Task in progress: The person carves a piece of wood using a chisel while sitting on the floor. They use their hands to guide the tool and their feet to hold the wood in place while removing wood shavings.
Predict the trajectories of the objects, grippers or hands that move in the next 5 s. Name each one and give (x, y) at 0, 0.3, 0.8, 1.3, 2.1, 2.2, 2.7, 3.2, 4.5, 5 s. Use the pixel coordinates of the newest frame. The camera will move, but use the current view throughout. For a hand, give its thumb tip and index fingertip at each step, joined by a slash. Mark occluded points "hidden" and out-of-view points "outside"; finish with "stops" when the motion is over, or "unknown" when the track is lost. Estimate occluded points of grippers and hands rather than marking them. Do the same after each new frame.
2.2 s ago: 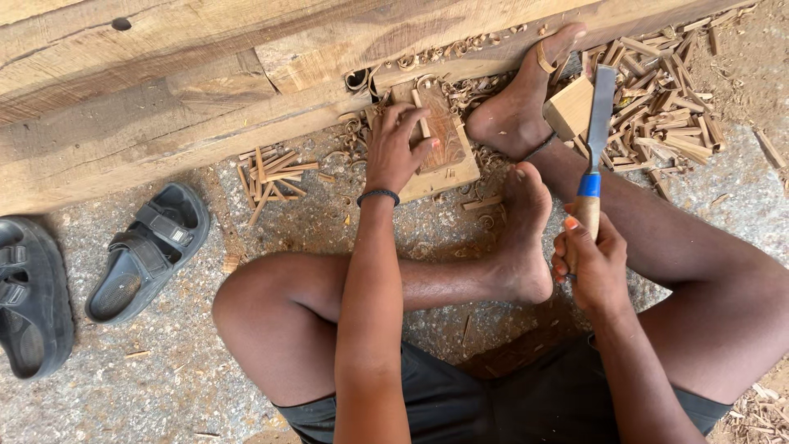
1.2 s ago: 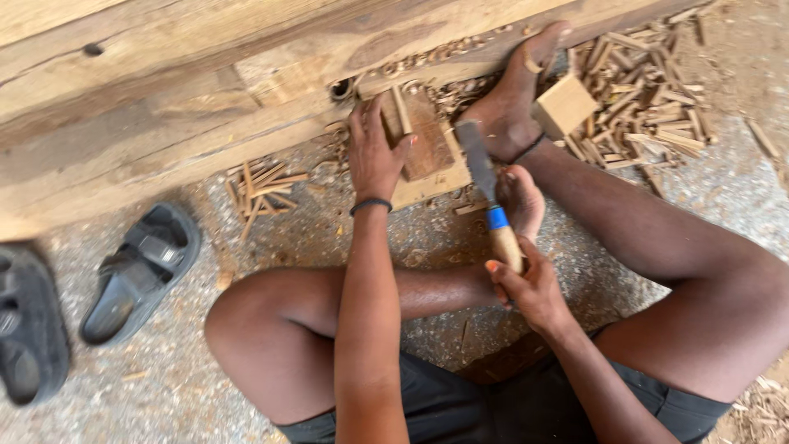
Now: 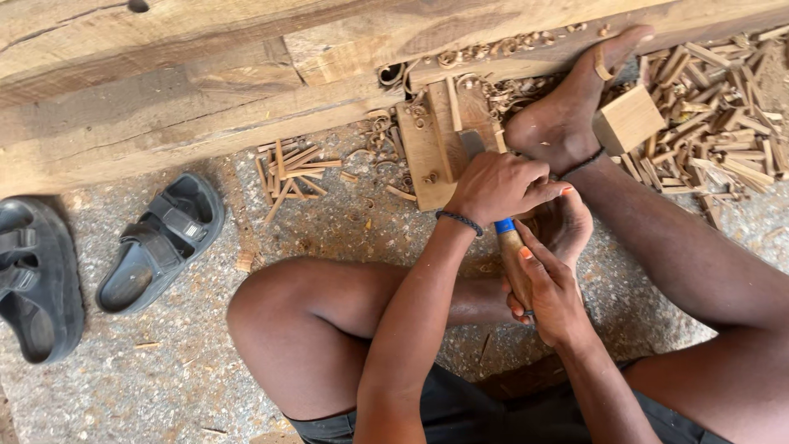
chisel with wooden handle and blue band: (503, 223) (502, 220) (493, 209) (475, 171) (527, 232) (524, 230) (513, 222) (506, 222) (490, 212) (493, 206)
left hand: (565, 190)/(531, 187) (562, 182)/(527, 182) (552, 162)/(522, 170) (532, 122)/(511, 127) (595, 206)/(577, 201) (588, 198)/(557, 200) (575, 186)/(537, 189) (571, 180)/(536, 181) (563, 172)/(528, 177) (565, 159)/(537, 155)
right hand: (525, 247)/(515, 222) (522, 251)/(515, 222) (514, 251)/(508, 224) (485, 203)/(484, 176) (532, 278)/(539, 235) (533, 272)/(536, 232) (534, 255)/(528, 224) (525, 256)/(520, 224) (501, 247)/(501, 216) (497, 235)/(502, 206)

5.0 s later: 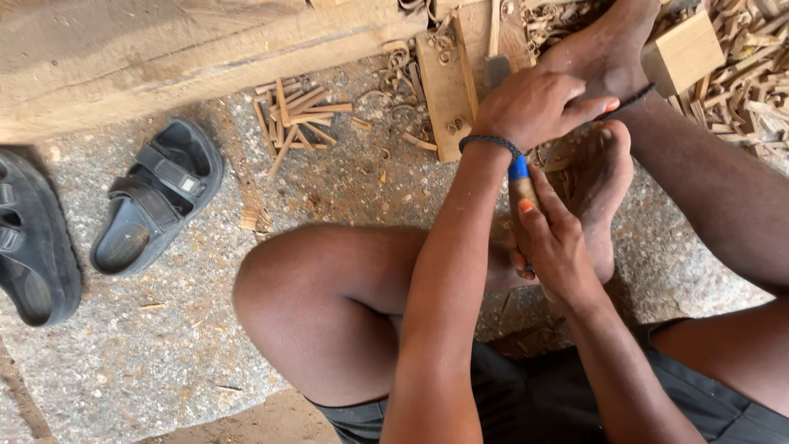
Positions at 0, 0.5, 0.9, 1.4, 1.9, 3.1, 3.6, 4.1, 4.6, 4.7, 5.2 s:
chisel with wooden handle and blue band: (518, 166) (511, 115) (527, 120) (605, 149) (591, 164) (552, 177) (549, 174) (548, 177) (621, 161) (712, 165) (696, 151)
thin wooden strip: (494, 27) (492, 30) (491, 32) (489, 35) (480, 37) (481, 31) stops
left hand: (609, 109)/(569, 101) (608, 65)/(558, 69) (591, 33)/(564, 34) (505, 85)/(489, 31) (485, 78)/(465, 48) (624, 140)/(570, 139) (614, 129)/(572, 135) (608, 134)/(571, 136) (583, 111)/(567, 88) (562, 171)/(546, 143) outside
right hand: (526, 205)/(529, 169) (518, 150)/(515, 111) (545, 152)/(537, 116) (620, 190)/(613, 144) (610, 206)/(602, 168) (575, 207)/(559, 173) (574, 208)/(558, 173) (572, 215)/(561, 178) (631, 218)/(622, 192) (700, 212)/(679, 201) (663, 141)/(695, 95)

